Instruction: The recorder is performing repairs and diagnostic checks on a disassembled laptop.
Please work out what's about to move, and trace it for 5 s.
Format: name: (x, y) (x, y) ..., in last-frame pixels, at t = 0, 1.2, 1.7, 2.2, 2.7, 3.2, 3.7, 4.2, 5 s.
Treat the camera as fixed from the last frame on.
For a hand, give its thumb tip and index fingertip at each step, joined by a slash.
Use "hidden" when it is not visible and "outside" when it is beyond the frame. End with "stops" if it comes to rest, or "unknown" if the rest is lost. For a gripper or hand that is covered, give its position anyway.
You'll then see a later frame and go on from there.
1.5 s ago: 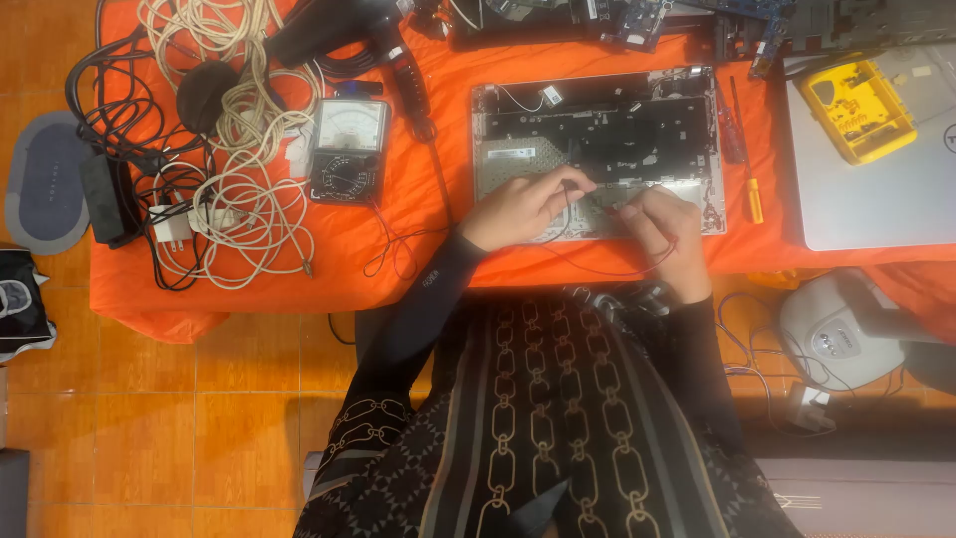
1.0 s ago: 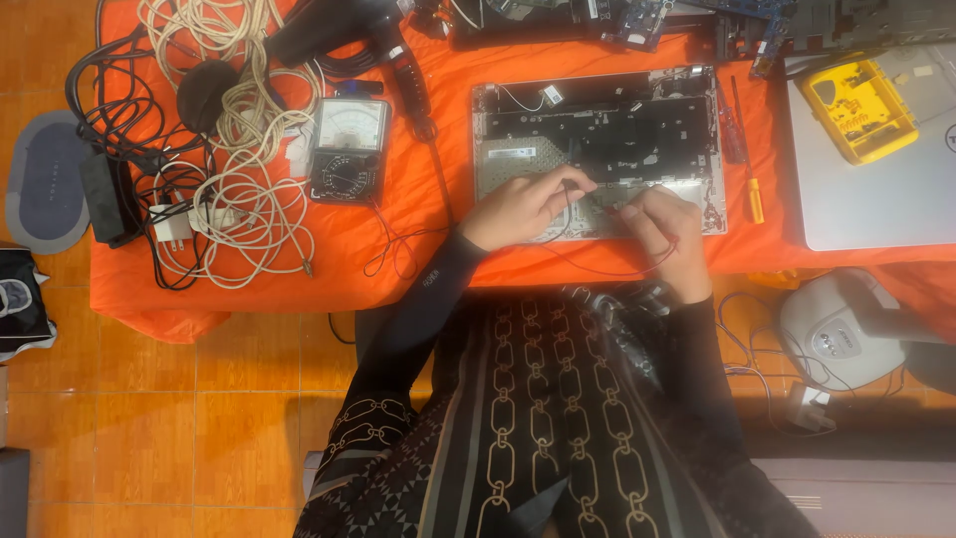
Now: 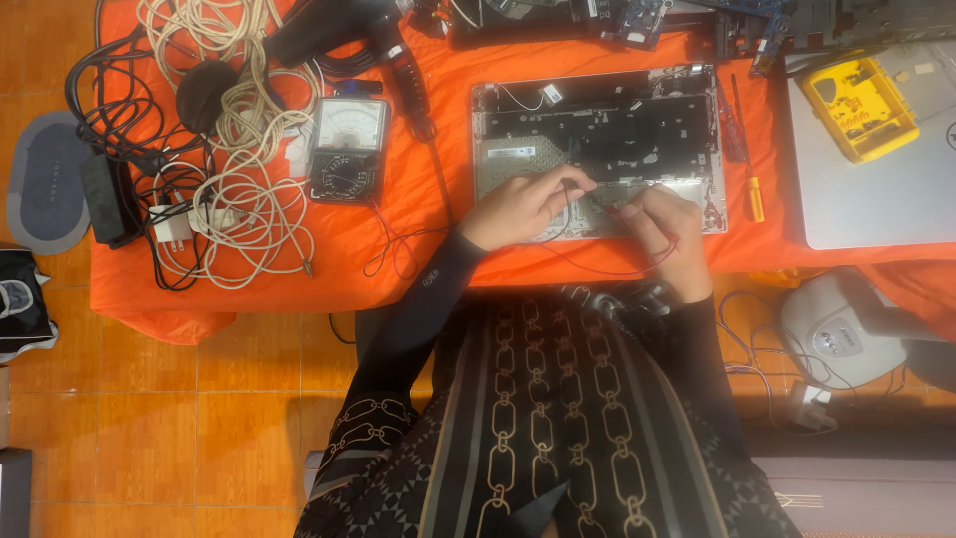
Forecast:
red multimeter probe: (645, 218) (645, 218) (646, 218) (639, 198) (610, 191) (538, 156) (126, 136) (234, 127) (246, 147)
black multimeter probe: (575, 184) (575, 184) (574, 184) (585, 183) (577, 193) (523, 182) (121, 143) (232, 132) (265, 156)
left hand: (576, 198)/(586, 182) (576, 198)/(585, 183) (577, 200)/(584, 182) (582, 200)/(589, 188) (580, 211)/(585, 191) (543, 172)/(539, 148) (122, 119)/(108, 120) (236, 124)/(212, 104) (505, 152)/(482, 97)
right hand: (629, 208)/(620, 214) (628, 208)/(620, 214) (628, 208)/(620, 214) (648, 199)/(644, 205) (589, 180)/(581, 125) (590, 148)/(586, 103) (700, 115)/(691, 92) (720, 143)/(715, 110) (765, 95)/(765, 75)

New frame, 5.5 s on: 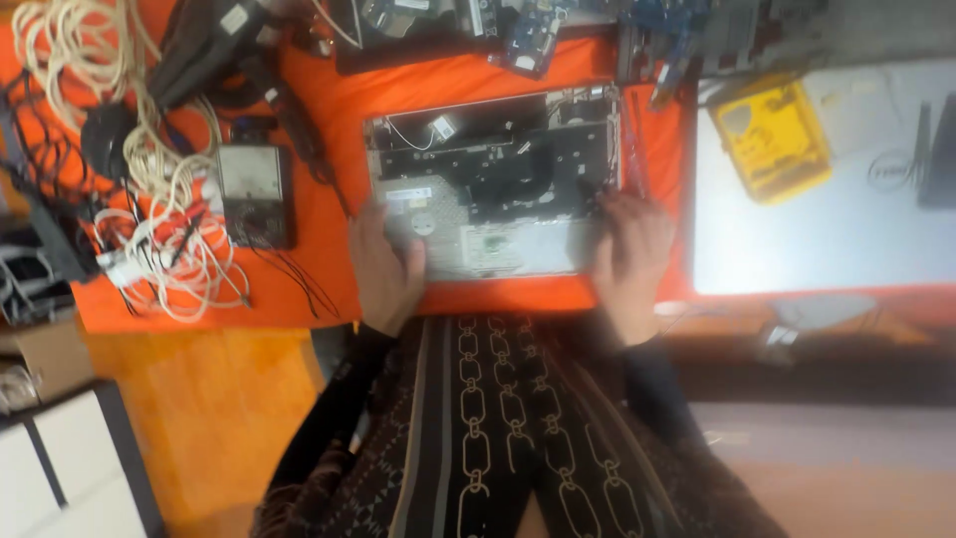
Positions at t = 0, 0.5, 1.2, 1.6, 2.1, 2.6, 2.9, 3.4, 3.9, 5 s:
left hand: (417, 243)/(383, 206) (436, 257)/(408, 220) (415, 259)/(401, 231) (419, 290)/(398, 245) (426, 288)/(387, 236) (433, 243)/(393, 199) (433, 243)/(395, 198) (425, 241)/(391, 196) (407, 239)/(377, 192) (387, 159)/(404, 140)
right hand: (604, 229)/(602, 204) (627, 249)/(617, 220) (598, 251)/(611, 217) (588, 260)/(602, 224) (588, 251)/(599, 223) (607, 254)/(603, 230) (613, 250)/(603, 231) (627, 221)/(627, 191) (628, 200)/(621, 174) (633, 194)/(624, 169)

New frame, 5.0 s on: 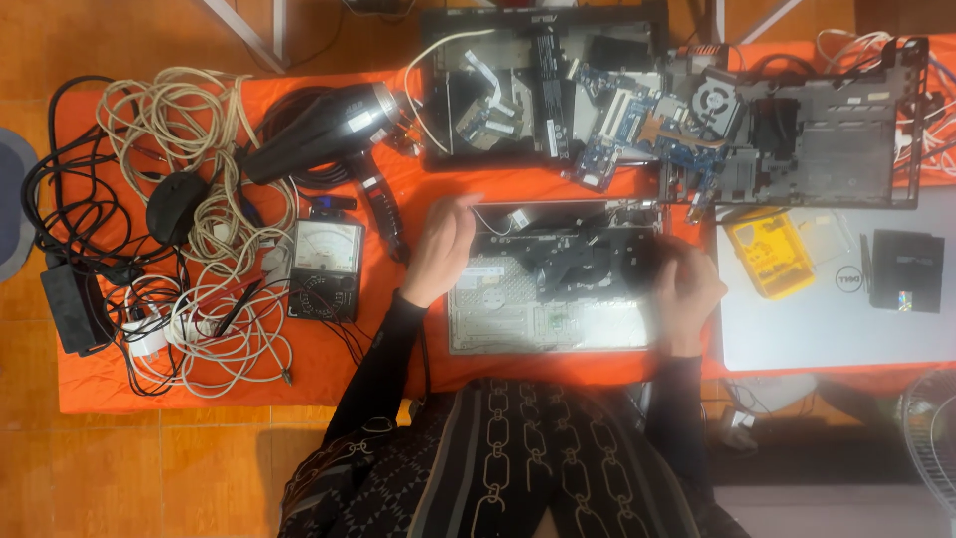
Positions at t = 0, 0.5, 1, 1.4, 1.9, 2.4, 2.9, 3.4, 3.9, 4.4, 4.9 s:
left hand: (466, 212)/(476, 198) (467, 210)/(476, 197) (479, 218)/(475, 196) (496, 236)/(498, 218) (502, 246)/(503, 225) (503, 245)/(502, 224) (501, 242)/(503, 226) (502, 234)/(505, 223) (504, 227)/(505, 209) (505, 221)/(494, 184) (424, 187)/(423, 158)
right hand: (673, 258)/(666, 237) (671, 257)/(663, 238) (672, 264)/(662, 245) (666, 264)/(655, 249) (665, 268)/(654, 250) (663, 266)/(652, 251) (662, 267)/(650, 251) (660, 264)/(648, 249) (662, 263)/(650, 247) (661, 263)/(649, 248) (671, 260)/(662, 250)

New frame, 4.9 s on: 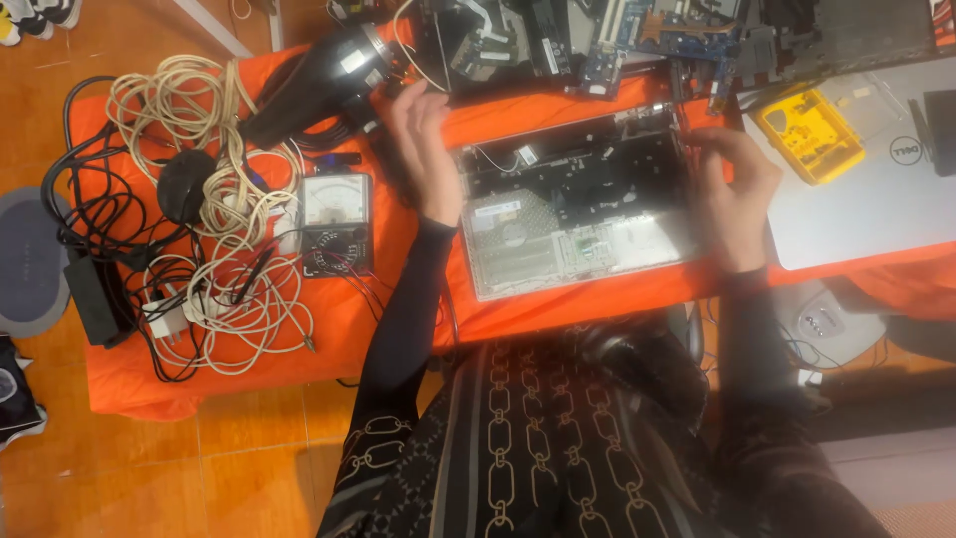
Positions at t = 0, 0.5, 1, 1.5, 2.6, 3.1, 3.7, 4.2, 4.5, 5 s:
small blue USB circuit board: (471, 54) (471, 54) (461, 74) (455, 73) (536, 115) (538, 112) (533, 114) (537, 114) (537, 116) (546, 118)
left hand: (429, 111)/(424, 86) (407, 121)/(406, 91) (412, 117)/(407, 91) (429, 114)/(420, 85) (536, 140)/(529, 102) (536, 135)/(534, 97) (527, 138)/(518, 99) (527, 141)/(522, 108) (530, 141)/(526, 110) (529, 145)/(526, 116)
right hand: (705, 145)/(693, 138) (492, 69)/(481, 47) (477, 63)/(457, 53) (477, 66)/(466, 50) (555, 122)/(555, 97) (555, 122)/(557, 97) (559, 114)/(558, 88) (556, 121)/(557, 95) stops

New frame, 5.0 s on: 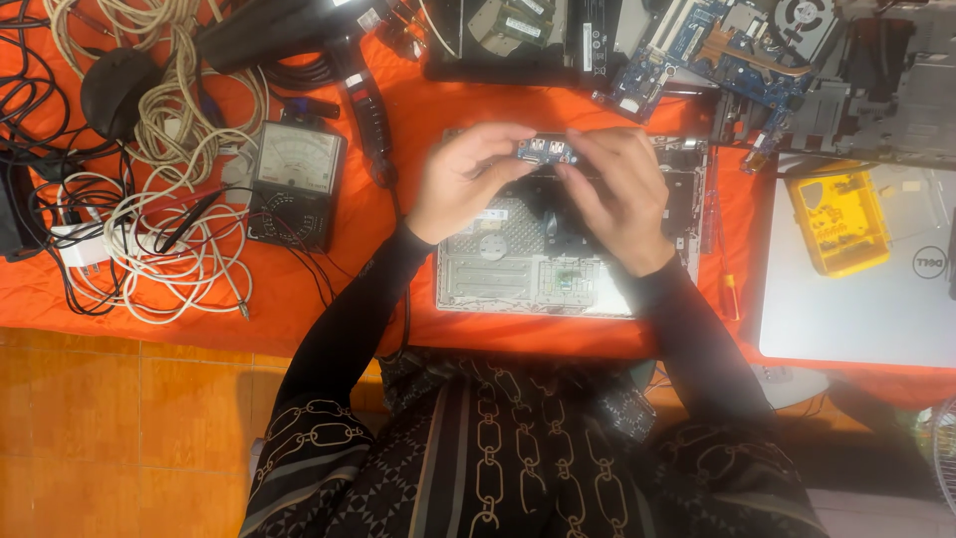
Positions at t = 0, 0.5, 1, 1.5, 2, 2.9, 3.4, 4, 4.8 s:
small blue USB circuit board: (547, 149) (534, 159) (541, 155) (516, 167) (443, 167) (447, 176) (448, 175) (448, 174) (466, 165)
left hand: (521, 170)/(527, 134) (518, 158)/(532, 117) (524, 175)/(526, 137) (493, 185)/(513, 158) (435, 170)/(438, 149) (442, 177)/(439, 157) (445, 174)/(443, 156) (450, 182)/(447, 154) (463, 173)/(459, 143)
right hand: (560, 165)/(574, 136) (540, 194)/(559, 158) (559, 175)/(576, 152) (554, 178)/(564, 159) (554, 176)/(562, 161) (549, 182)/(550, 171) (548, 182)/(547, 175) (544, 184)/(544, 174) (552, 187)/(552, 171)

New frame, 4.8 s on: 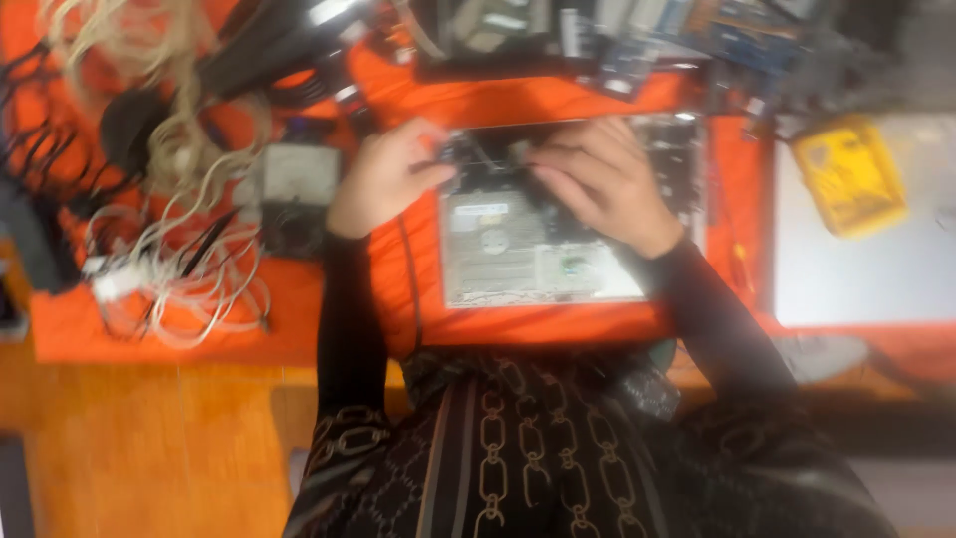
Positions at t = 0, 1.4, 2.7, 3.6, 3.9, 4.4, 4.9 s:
yellow-handled screwdriver: (741, 262) outside outside outside outside outside outside
left hand: (448, 169)/(441, 140) (400, 197)/(392, 167) (411, 203)/(400, 175) (416, 198)/(402, 170) (415, 199)/(402, 168) (423, 136)/(405, 88) (454, 167)/(434, 104)
right hand: (533, 172)/(531, 156) outside outside outside outside outside outside

